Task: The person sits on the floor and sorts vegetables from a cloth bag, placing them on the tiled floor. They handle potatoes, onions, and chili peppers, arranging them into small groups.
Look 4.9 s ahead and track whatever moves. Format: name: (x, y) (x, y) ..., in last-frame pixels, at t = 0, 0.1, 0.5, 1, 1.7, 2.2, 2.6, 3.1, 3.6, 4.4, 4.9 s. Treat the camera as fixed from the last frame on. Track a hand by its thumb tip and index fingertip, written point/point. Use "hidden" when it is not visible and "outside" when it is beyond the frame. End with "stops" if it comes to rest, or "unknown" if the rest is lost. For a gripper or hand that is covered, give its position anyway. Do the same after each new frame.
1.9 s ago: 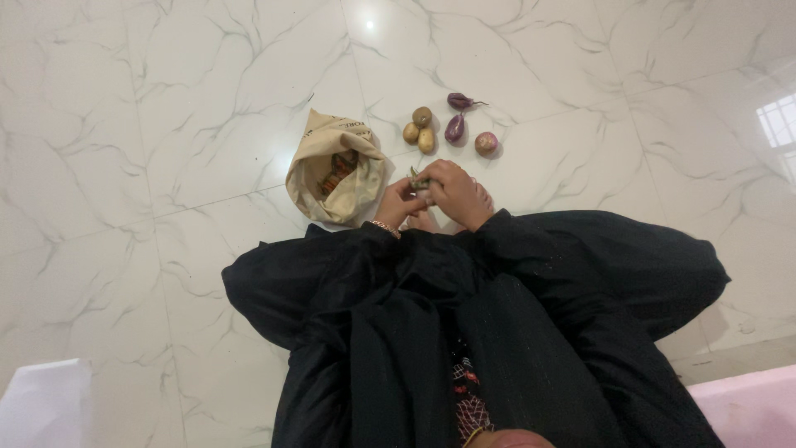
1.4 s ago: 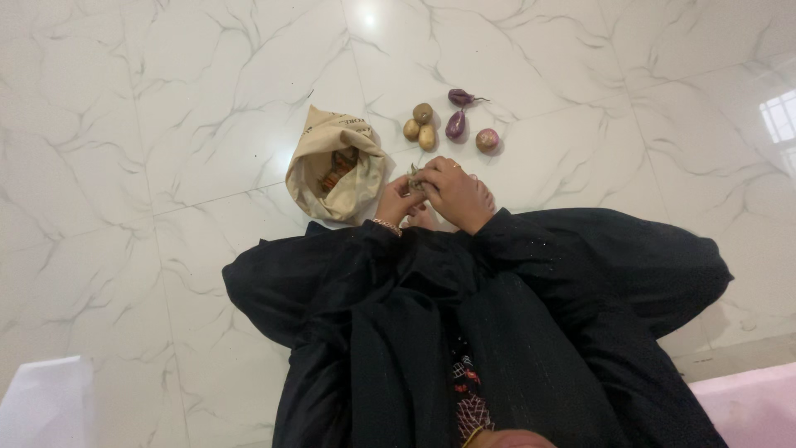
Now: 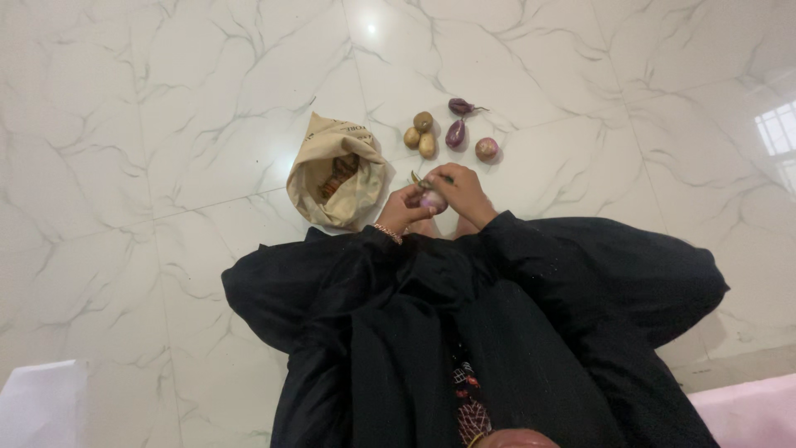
pale purple onion: (432, 202) (426, 195) (427, 198) (428, 200) (423, 192) (427, 199) (416, 193) (407, 185) (416, 190) (413, 188) (414, 182)
left hand: (431, 212)/(432, 188) (426, 199)/(424, 184) (429, 204)/(429, 190) (432, 208)/(432, 195) (424, 198)/(422, 180) (429, 207)/(429, 189) (418, 197)/(419, 187) (406, 187)/(409, 179) (414, 192)/(416, 182) (408, 190)/(409, 179) (414, 188)/(412, 174)
right hand: (430, 177)/(428, 176) (432, 176)/(426, 173) (430, 181)/(422, 178) (430, 188)/(419, 179) (433, 177)/(425, 171) (438, 184)/(426, 177) (428, 195)/(414, 182) (426, 191)/(416, 175) (431, 178)/(422, 173) (423, 192)/(415, 179) (420, 192)/(419, 170)

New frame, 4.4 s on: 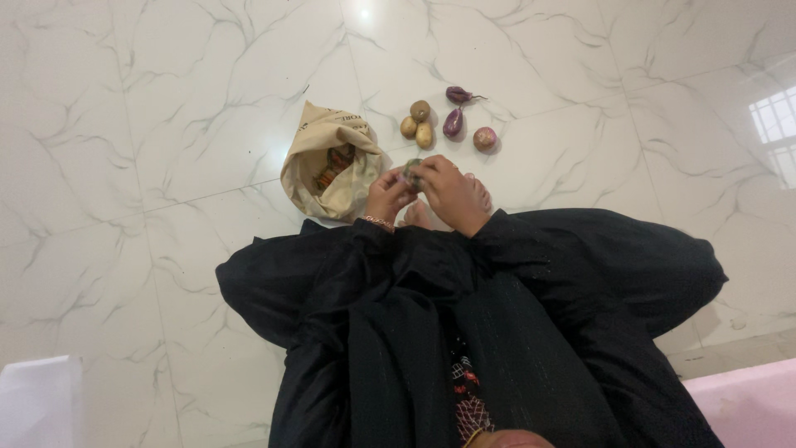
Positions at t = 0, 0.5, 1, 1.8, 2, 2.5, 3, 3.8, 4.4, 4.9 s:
pale purple onion: (410, 179) (412, 173) (423, 190) (413, 176) (413, 178) (428, 194) (424, 193) stops
small green checked cloth: (414, 172) (421, 168) (429, 175) (434, 178) (431, 180) (437, 175) (434, 172) (428, 166) (422, 174) (416, 169)
left hand: (406, 181)/(407, 170) (412, 179)/(410, 165) (424, 196)/(427, 175) (413, 180)/(412, 168) (412, 183)/(411, 170) (432, 205)/(433, 185) (432, 204)/(432, 177) (423, 193)/(423, 179) (422, 192)/(424, 187) (424, 195)/(425, 185)
right hand: (422, 183)/(414, 170) (419, 184)/(417, 161) (427, 173)/(421, 167) (432, 176)/(427, 165) (428, 178)/(423, 166) (427, 173)/(424, 167) (423, 185)/(417, 179) (432, 168)/(427, 165) (433, 177)/(421, 169) (431, 181)/(417, 172)

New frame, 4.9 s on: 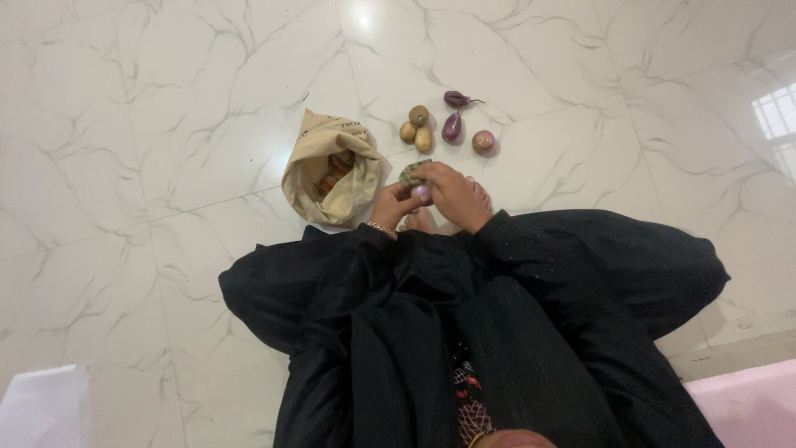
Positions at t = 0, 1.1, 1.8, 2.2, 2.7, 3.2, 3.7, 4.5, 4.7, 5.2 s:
pale purple onion: (420, 194) (416, 190) (409, 182) (399, 173) (399, 176) (399, 173) (415, 187) (453, 156) (494, 128) (508, 140)
small green checked cloth: (414, 172) (412, 174) (425, 177) (416, 193) (413, 207) (435, 170) (428, 171) (462, 158) (503, 129) hidden
left hand: (423, 197)/(424, 187) (421, 195)/(418, 181) (415, 190)/(406, 175) (404, 177)/(393, 165) (404, 179)/(395, 167) (396, 173)/(393, 163) (411, 186)/(413, 171) (363, 152)/(361, 140) (326, 158)/(326, 147) (360, 188)/(358, 166)
right hand: (429, 183)/(415, 175) (424, 182)/(415, 175) (427, 180)/(421, 171) (418, 203)/(412, 194) (416, 208)/(413, 205) (439, 178)/(437, 168) (428, 180)/(425, 167) (444, 170)/(450, 143) (483, 138)/(494, 125) (497, 141)/(512, 144)

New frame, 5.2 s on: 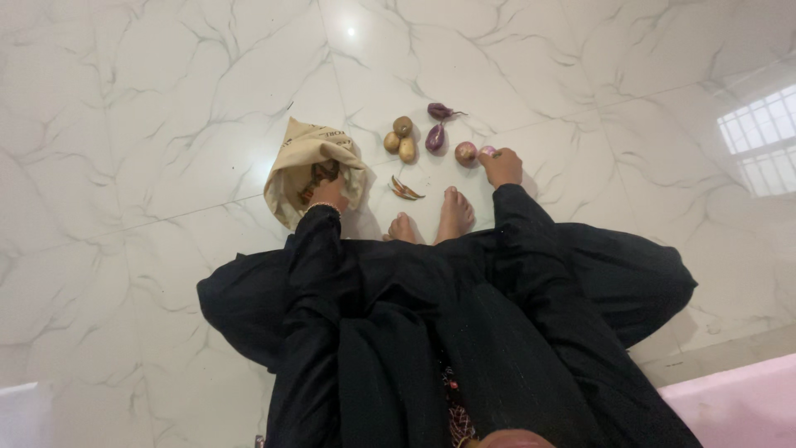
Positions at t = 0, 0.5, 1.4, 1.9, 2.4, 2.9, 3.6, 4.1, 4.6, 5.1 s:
small green checked cloth: hidden hidden hidden (465, 147) (415, 206) (409, 194) (420, 187) (412, 188) (424, 192) (403, 204)
orange-red chili pepper: hidden hidden hidden hidden (385, 188) (405, 206) (414, 201) (407, 198) (405, 195) (401, 212)
left hand: (344, 200)/(342, 179) (334, 182)/(329, 168) (335, 184)/(333, 183) (332, 164)/(333, 158) (388, 195)/(387, 187) (409, 209)/(413, 205) (412, 206)/(418, 198) (407, 205)/(413, 194) (408, 209)/(407, 185) (403, 203)/(410, 198)
right hand: (479, 155)/(493, 157) (479, 154)/(498, 152) (481, 155)/(495, 136) (477, 151)/(465, 146) (417, 213)/(414, 207) (409, 204)/(404, 191) (424, 189)/(424, 184) (418, 195)/(414, 186) (429, 185)/(421, 185) (408, 209)/(400, 197)

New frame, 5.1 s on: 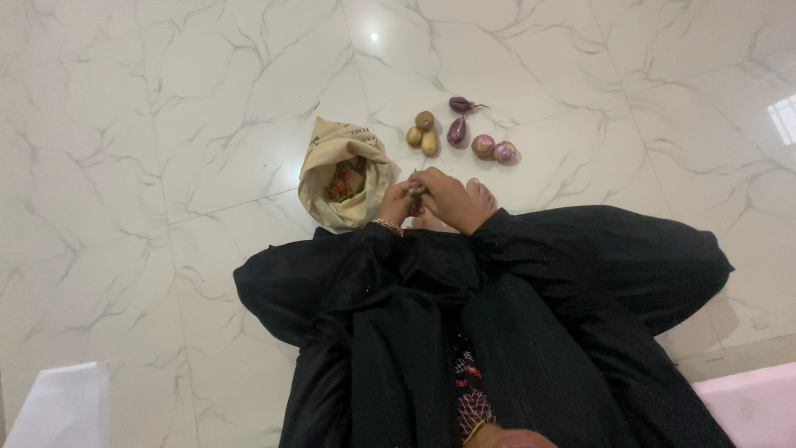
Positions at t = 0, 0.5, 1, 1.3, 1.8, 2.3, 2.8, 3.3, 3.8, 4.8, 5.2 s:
small green checked cloth: (417, 189) (419, 186) (431, 177) (422, 179) (427, 179) (423, 188) (423, 191) (421, 189) (426, 185) (453, 164) (448, 165)
orange-red chili pepper: (417, 202) (420, 198) (425, 193) (419, 193) (427, 194) (419, 198) (415, 196) (412, 193) (418, 195) (422, 190) (427, 187)
left hand: (419, 193)/(425, 187) (419, 196)/(427, 180) (423, 197)/(431, 183) (419, 193)/(427, 182) (424, 197)/(434, 189) (424, 196)/(429, 181) (428, 199)/(431, 188) (424, 196)/(426, 184) (429, 200)/(427, 193) (415, 189)/(418, 188) (348, 165)/(344, 170)
right hand: (422, 193)/(414, 182) (426, 188)/(426, 182) (431, 178)/(433, 173) (425, 185)/(422, 178) (430, 180)/(427, 174) (426, 192)/(427, 185) (427, 193)/(428, 185) (426, 193)/(426, 184) (428, 190)/(429, 182) (449, 169)/(452, 161) (446, 169)/(449, 161)

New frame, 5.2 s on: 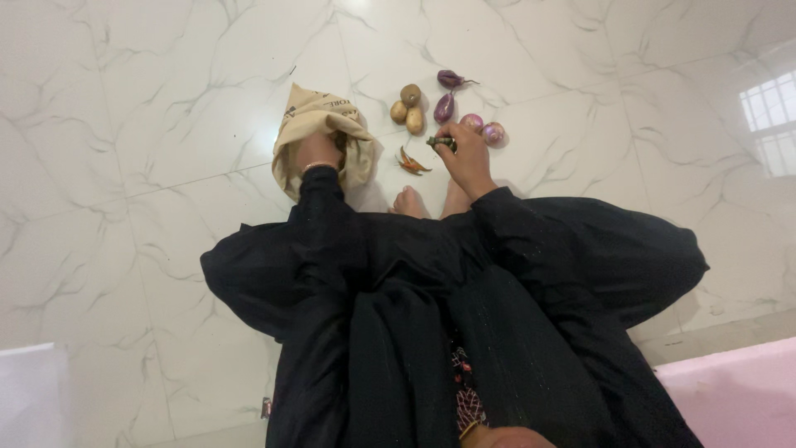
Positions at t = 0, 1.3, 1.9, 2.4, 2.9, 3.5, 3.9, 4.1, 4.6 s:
small green checked cloth: (440, 142) (414, 176) (417, 172) (438, 147) (415, 163) (409, 171) (406, 176) (420, 160) (419, 161)
slender orange chili pepper: hidden (394, 175) (399, 175) (398, 157) (404, 161) (409, 167) stops
left hand: (330, 136)/(327, 141) (392, 174)/(393, 168) (405, 175)/(405, 168) (395, 169)/(396, 155) (404, 175)/(408, 157) (404, 176)/(409, 156) (405, 175)/(408, 154) (411, 182)/(417, 162) (411, 182)/(415, 160)
right hand: (438, 146)/(441, 137) (413, 181)/(412, 170) (411, 178)/(412, 169) (438, 150)/(435, 137) (421, 169)/(419, 162) (412, 174)/(409, 163) (408, 180)/(408, 169) (419, 165)/(421, 156) (419, 166)/(420, 156)

